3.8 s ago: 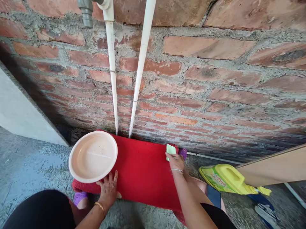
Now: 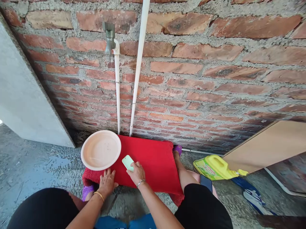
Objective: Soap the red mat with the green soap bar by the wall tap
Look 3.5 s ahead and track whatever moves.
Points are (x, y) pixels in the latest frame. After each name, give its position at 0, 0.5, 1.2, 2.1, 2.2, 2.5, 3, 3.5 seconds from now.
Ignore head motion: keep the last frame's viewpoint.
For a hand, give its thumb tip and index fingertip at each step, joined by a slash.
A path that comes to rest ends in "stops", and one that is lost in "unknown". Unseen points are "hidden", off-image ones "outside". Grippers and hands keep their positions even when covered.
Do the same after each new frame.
green soap bar: (128, 163) (173, 168) (121, 171) (129, 177) (122, 180) (144, 181) (137, 168) (119, 166)
left hand: (115, 185)/(114, 170) (105, 174)/(99, 174) (107, 176)/(100, 170) stops
right hand: (129, 170)/(130, 167) (168, 169)/(170, 172) (120, 181)/(123, 174) (127, 187)/(130, 182) (123, 191)/(126, 184) (144, 192)/(146, 185) (132, 171)/(137, 172) (118, 167)/(119, 167)

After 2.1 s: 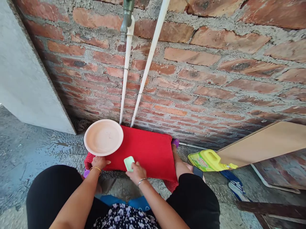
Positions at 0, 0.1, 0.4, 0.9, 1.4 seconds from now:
green soap bar: (130, 163) (123, 166) (143, 168) (138, 156) (120, 153)
right hand: (128, 172)/(131, 168) (124, 175)/(127, 170) (143, 177)/(145, 172) (133, 159)/(138, 159) (119, 154)/(120, 154)

